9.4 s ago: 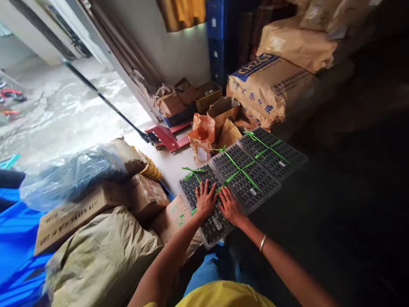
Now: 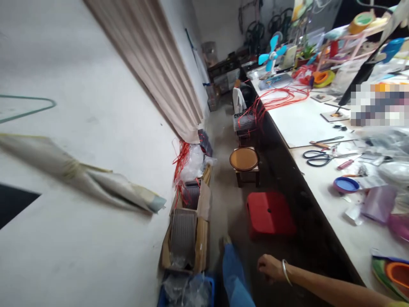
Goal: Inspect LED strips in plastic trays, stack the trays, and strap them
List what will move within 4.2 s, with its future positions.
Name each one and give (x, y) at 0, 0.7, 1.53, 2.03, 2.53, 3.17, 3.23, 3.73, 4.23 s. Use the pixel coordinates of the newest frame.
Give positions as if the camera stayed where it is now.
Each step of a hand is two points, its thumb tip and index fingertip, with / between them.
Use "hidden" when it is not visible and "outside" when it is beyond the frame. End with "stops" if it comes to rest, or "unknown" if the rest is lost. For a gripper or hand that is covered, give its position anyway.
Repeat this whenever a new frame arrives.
stack of clear LED strip trays with white labels: (190, 193) (187, 205) (203, 140) (220, 128) (249, 103) (258, 104) (258, 104) (276, 96) (278, 95)
red plastic tie strap: hidden (197, 175) (212, 119) (222, 107) (265, 66) (276, 72) (276, 72) (279, 73) (272, 76)
right hand: (257, 268)/(260, 273) (184, 186)/(182, 186) (200, 124)/(202, 126) (211, 104)/(211, 105) (249, 62)/(248, 67) (288, 64)/(284, 70) (290, 63)/(286, 69) (293, 64)/(294, 66) (261, 84)/(260, 86)

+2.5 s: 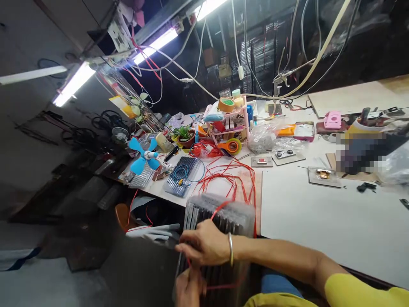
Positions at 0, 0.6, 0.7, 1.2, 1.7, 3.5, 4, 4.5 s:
stack of clear LED strip trays with white labels: (216, 247) (228, 230) (228, 230) (232, 196) (233, 193) (231, 196) (233, 196) (237, 196)
red plastic tie strap: (219, 210) (233, 192) (233, 192) (228, 184) (230, 198) (216, 203) (225, 199) (227, 190)
right hand: (179, 252)/(183, 250) (230, 169)/(229, 176) (231, 166)/(229, 174) (236, 164)/(234, 164) (238, 233)/(245, 239) (221, 256)/(220, 245) (230, 191)/(229, 181) (233, 184)/(233, 174)

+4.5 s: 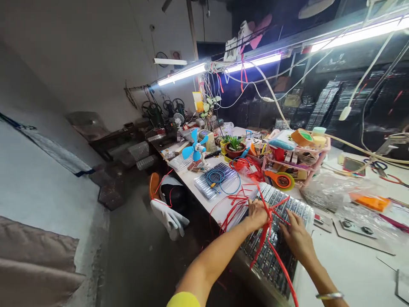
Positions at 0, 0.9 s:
stack of clear LED strip trays with white labels: (276, 237) (264, 234)
red plastic tie strap: (267, 223) (319, 268)
left hand: (272, 212)/(268, 210) (247, 176)/(242, 174)
right hand: (281, 221)/(283, 211) (375, 266)/(360, 265)

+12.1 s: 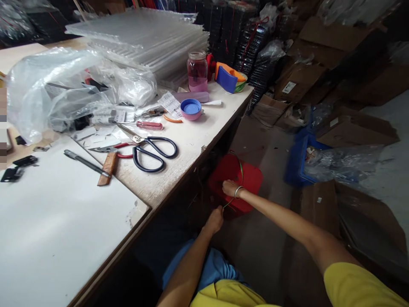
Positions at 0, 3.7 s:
green plastic tie strap: (234, 194) (242, 187)
left hand: (228, 214)/(224, 212) (209, 216)/(206, 213)
right hand: (222, 190)/(223, 185) (216, 222)/(216, 220)

